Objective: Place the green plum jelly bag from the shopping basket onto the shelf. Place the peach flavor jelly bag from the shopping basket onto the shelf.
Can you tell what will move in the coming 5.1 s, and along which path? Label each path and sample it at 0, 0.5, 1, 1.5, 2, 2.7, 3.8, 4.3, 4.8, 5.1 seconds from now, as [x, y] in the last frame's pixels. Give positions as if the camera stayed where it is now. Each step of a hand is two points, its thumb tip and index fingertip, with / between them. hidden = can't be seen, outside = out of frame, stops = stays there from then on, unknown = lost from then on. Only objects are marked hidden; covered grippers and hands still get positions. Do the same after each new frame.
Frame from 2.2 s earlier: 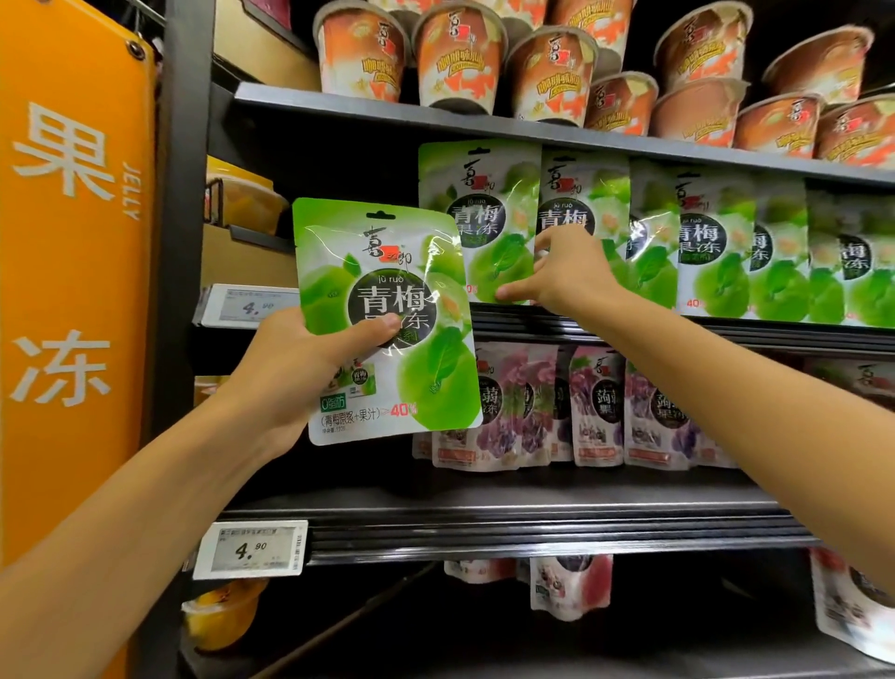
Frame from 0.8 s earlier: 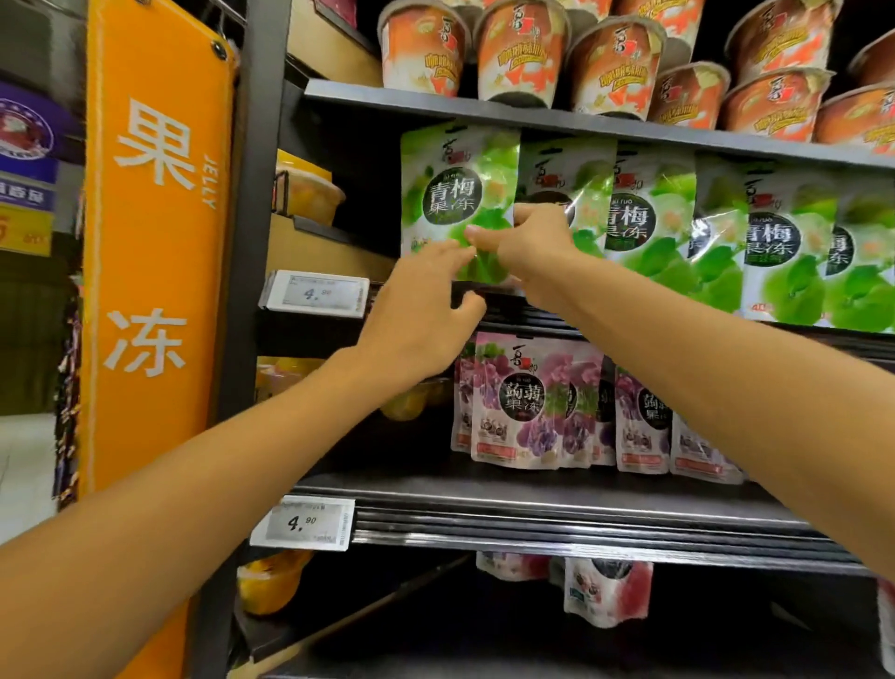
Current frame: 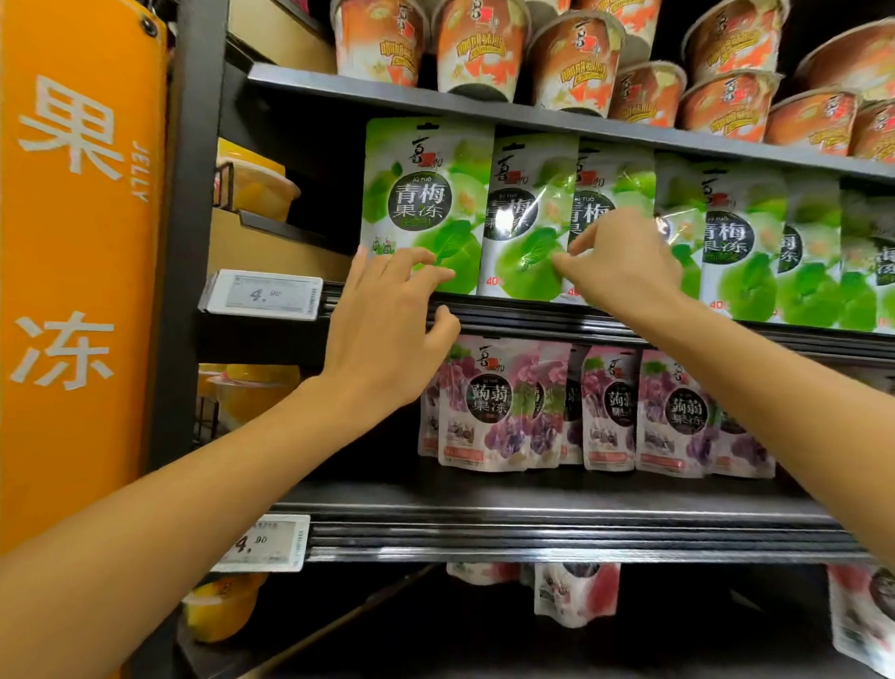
left hand: [445, 299]/[447, 263] [467, 330]/[476, 288] [531, 577]/[567, 583] outside unknown
right hand: [560, 252]/[578, 273] [560, 257]/[555, 266] [653, 521]/[639, 547] outside unknown

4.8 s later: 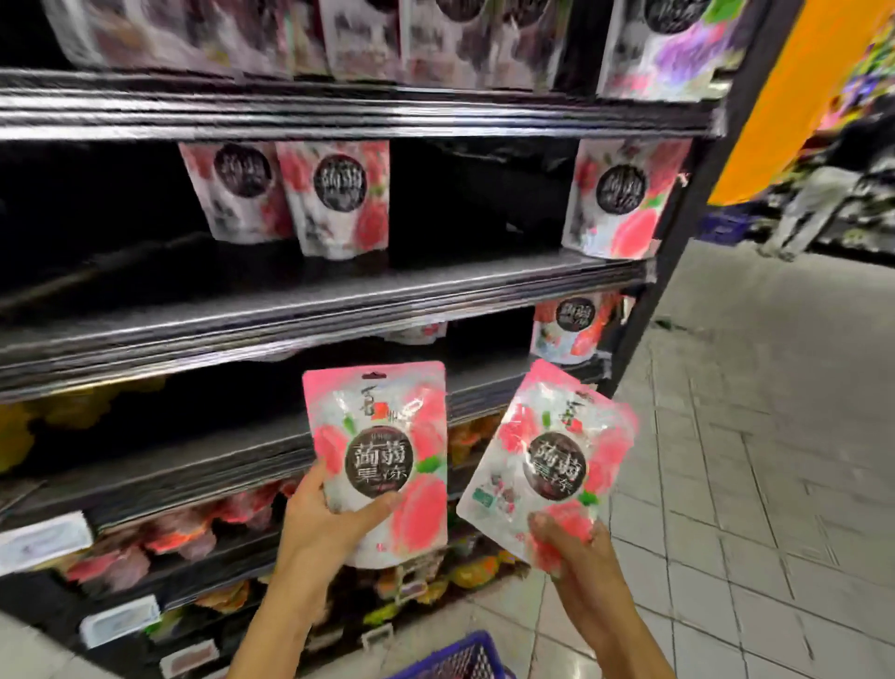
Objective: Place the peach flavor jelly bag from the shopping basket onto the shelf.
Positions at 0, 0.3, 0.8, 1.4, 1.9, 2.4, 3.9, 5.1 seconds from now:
pink peach jelly bag: [552, 466] [593, 378] [612, 241] [580, 204] [576, 197] [569, 203] [612, 196] [612, 196]
pink peach jelly bag: [379, 462] [437, 382] [497, 306] [497, 294] [496, 301] [499, 300] [554, 243] [542, 206]
left hand: [403, 506]/[370, 451] [468, 426]/[426, 380] [533, 341]/[489, 304] [527, 330]/[486, 289] [527, 336]/[488, 302] [532, 332]/[486, 303] [568, 259]/[523, 247] [560, 293]/[554, 255]
right hand: [527, 532]/[525, 494] [570, 427]/[572, 406] [604, 277]/[603, 266] [578, 226]/[595, 208] [604, 258]/[607, 246] [594, 260]/[592, 258] [575, 257]/[568, 248] [576, 255]/[574, 243]

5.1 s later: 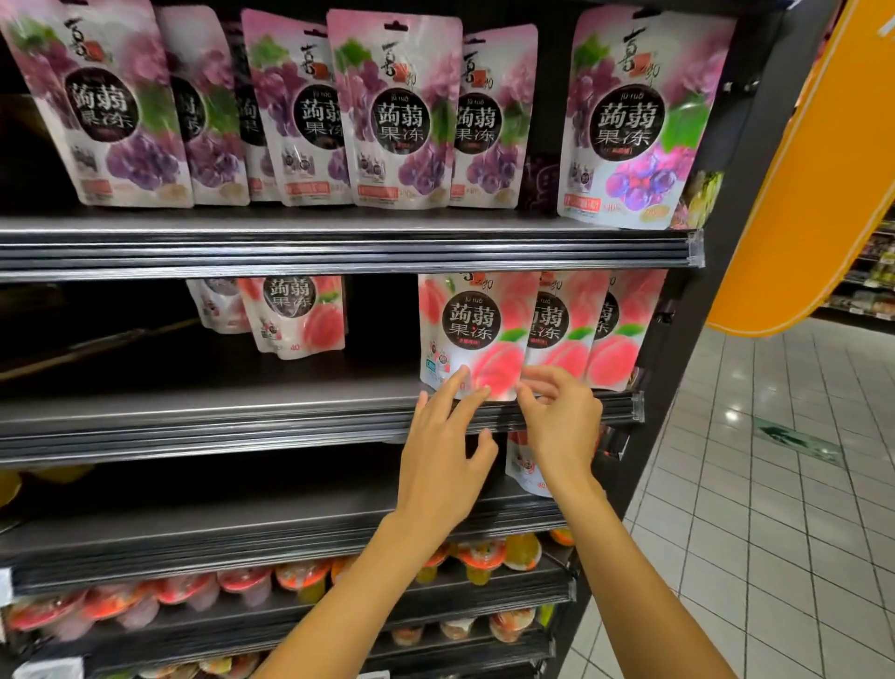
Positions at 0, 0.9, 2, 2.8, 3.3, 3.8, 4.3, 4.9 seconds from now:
pink peach jelly bag: hidden hidden outside outside outside [295, 558] [358, 379] [352, 335]
pink peach jelly bag: hidden hidden outside outside [180, 609] [245, 499] [295, 431] [290, 424]
left hand: [486, 428]/[487, 382] outside outside outside [181, 670]/[203, 624] [255, 554]/[254, 523] [309, 471]/[304, 449] [303, 467]/[300, 437]
right hand: [522, 382]/[524, 367] [392, 653]/[380, 662] outside outside outside/[380, 633] [416, 529]/[462, 494] [412, 393]/[437, 387] [383, 355]/[434, 349]

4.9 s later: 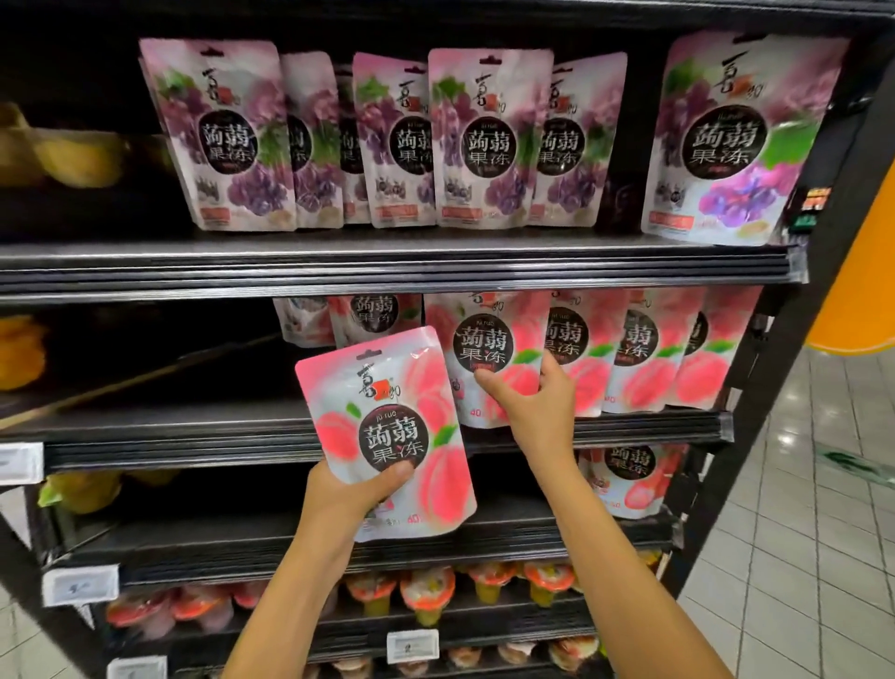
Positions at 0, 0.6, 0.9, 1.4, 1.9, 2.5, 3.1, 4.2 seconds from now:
pink peach jelly bag: [487, 350] [483, 345] [488, 345] [514, 348] stops
pink peach jelly bag: [390, 435] [398, 441] [390, 439] [408, 429] [433, 371] [433, 352] [428, 351] hidden
left hand: [408, 477]/[395, 448] [416, 485]/[404, 457] [406, 483]/[397, 456] [420, 468]/[409, 442] [386, 393]/[353, 367] [435, 441]/[437, 389] [435, 443]/[429, 386] outside
right hand: [475, 370]/[522, 365] [501, 399]/[519, 376] [517, 401]/[523, 381] [509, 393]/[514, 383] [450, 390]/[458, 377] [470, 402]/[470, 384] [470, 407]/[469, 396] outside

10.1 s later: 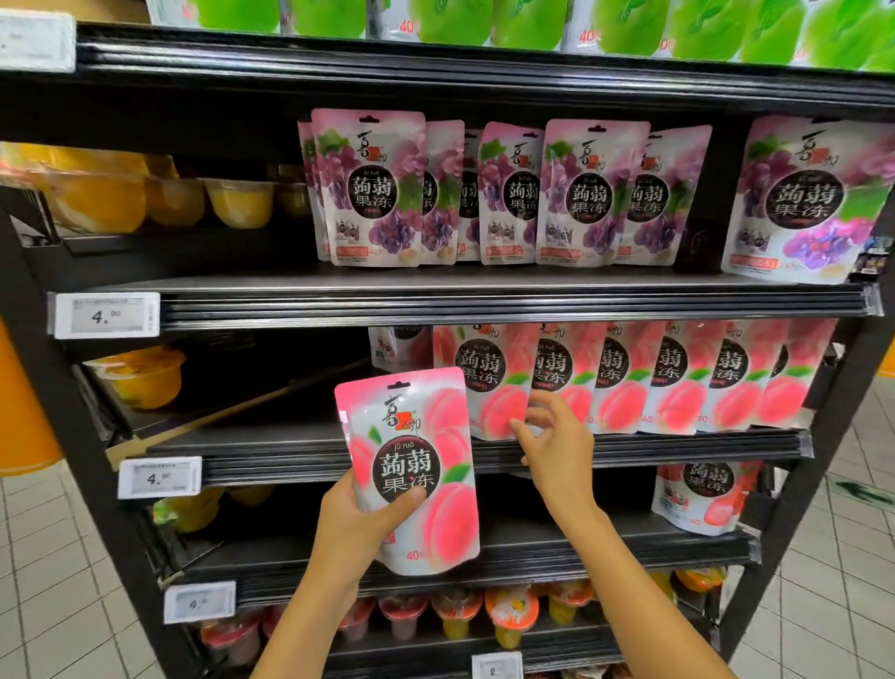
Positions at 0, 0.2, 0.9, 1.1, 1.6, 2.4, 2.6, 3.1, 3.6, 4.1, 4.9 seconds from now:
pink peach jelly bag: [408, 470] [407, 468] [418, 380] [422, 380] [426, 380] [425, 376] [421, 376] [425, 375] [425, 375] hidden hidden
left hand: [424, 499]/[405, 473] [423, 494]/[403, 471] [423, 446]/[409, 398] [434, 459]/[420, 398] [430, 465]/[421, 401] [431, 464]/[419, 403] [428, 462]/[417, 403] [432, 464]/[421, 409] [426, 546]/[438, 529] outside outside
right hand: [513, 416]/[523, 393] [513, 412]/[520, 396] [433, 404]/[451, 390] [437, 402]/[453, 403] [462, 428]/[468, 416] [462, 422]/[467, 409] [457, 423]/[461, 409] [467, 431]/[472, 412] [490, 537]/[491, 522] outside outside

